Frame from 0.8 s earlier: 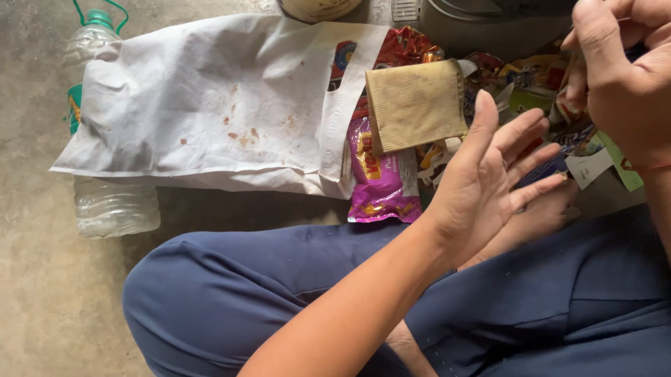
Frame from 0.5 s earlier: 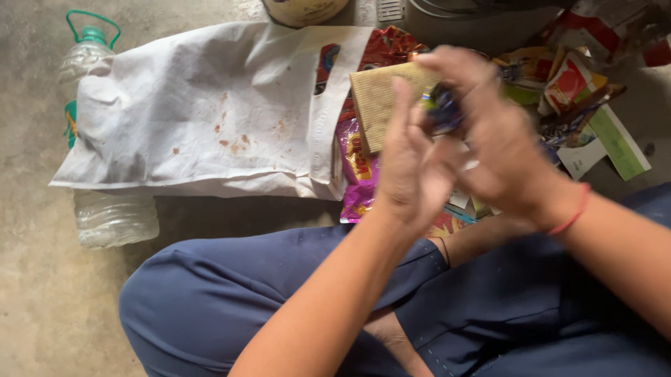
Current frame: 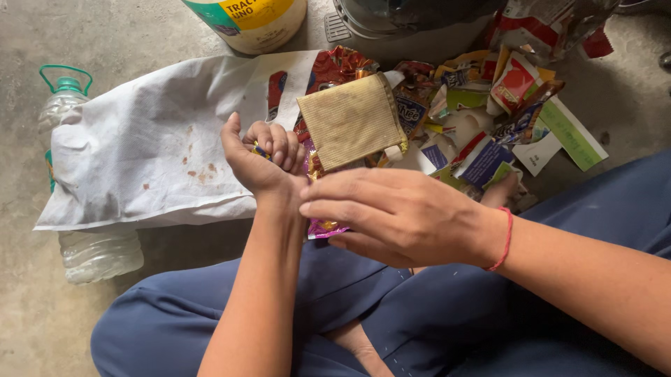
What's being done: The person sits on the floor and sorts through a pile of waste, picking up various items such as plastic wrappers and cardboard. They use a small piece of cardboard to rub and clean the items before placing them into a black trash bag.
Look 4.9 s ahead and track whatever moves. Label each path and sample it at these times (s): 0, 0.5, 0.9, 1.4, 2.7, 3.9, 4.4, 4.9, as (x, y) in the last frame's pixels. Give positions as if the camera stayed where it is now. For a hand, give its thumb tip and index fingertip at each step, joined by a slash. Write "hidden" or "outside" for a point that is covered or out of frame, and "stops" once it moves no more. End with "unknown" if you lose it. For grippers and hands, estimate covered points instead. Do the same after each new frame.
crumpled blue plastic wrapper: (260, 151) (415, 109) (536, 36) (337, 134) hidden (298, 141) (289, 135) (432, 134)
left hand: (230, 115)/(259, 152) (315, 91)/(402, 80) (364, 99)/(439, 85) (309, 93)/(346, 119) (396, 109)/(482, 117) (269, 97)/(291, 133) (235, 93)/(272, 120) (335, 106)/(464, 113)
right hand: (335, 244)/(309, 207) (385, 97)/(382, 93) outside/(534, 66) (352, 227)/(341, 173) (502, 25)/(509, 91) outside (379, 157)/(364, 140) (382, 129)/(383, 118)

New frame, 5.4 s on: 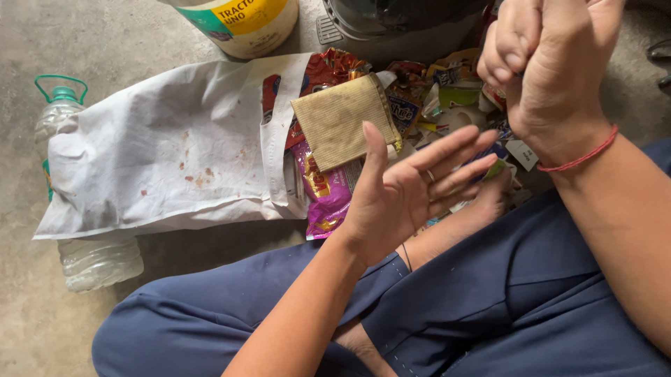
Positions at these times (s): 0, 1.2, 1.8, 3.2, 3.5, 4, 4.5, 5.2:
crumpled blue plastic wrapper: hidden (411, 194) (386, 157) hidden hidden hidden hidden (384, 157)
left hand: (362, 125)/(476, 129) (347, 104)/(373, 107) (376, 121)/(402, 134) (384, 126)/(475, 142) (329, 104)/(411, 99) (260, 111)/(284, 151) (346, 112)/(448, 129) (343, 118)/(397, 119)
right hand: outside/(538, 59) (428, 194)/(406, 156) (398, 161)/(389, 134) (463, 1)/(465, 84) (389, 80)/(392, 105) (363, 159)/(356, 137) (375, 119)/(393, 119) (373, 122)/(381, 123)

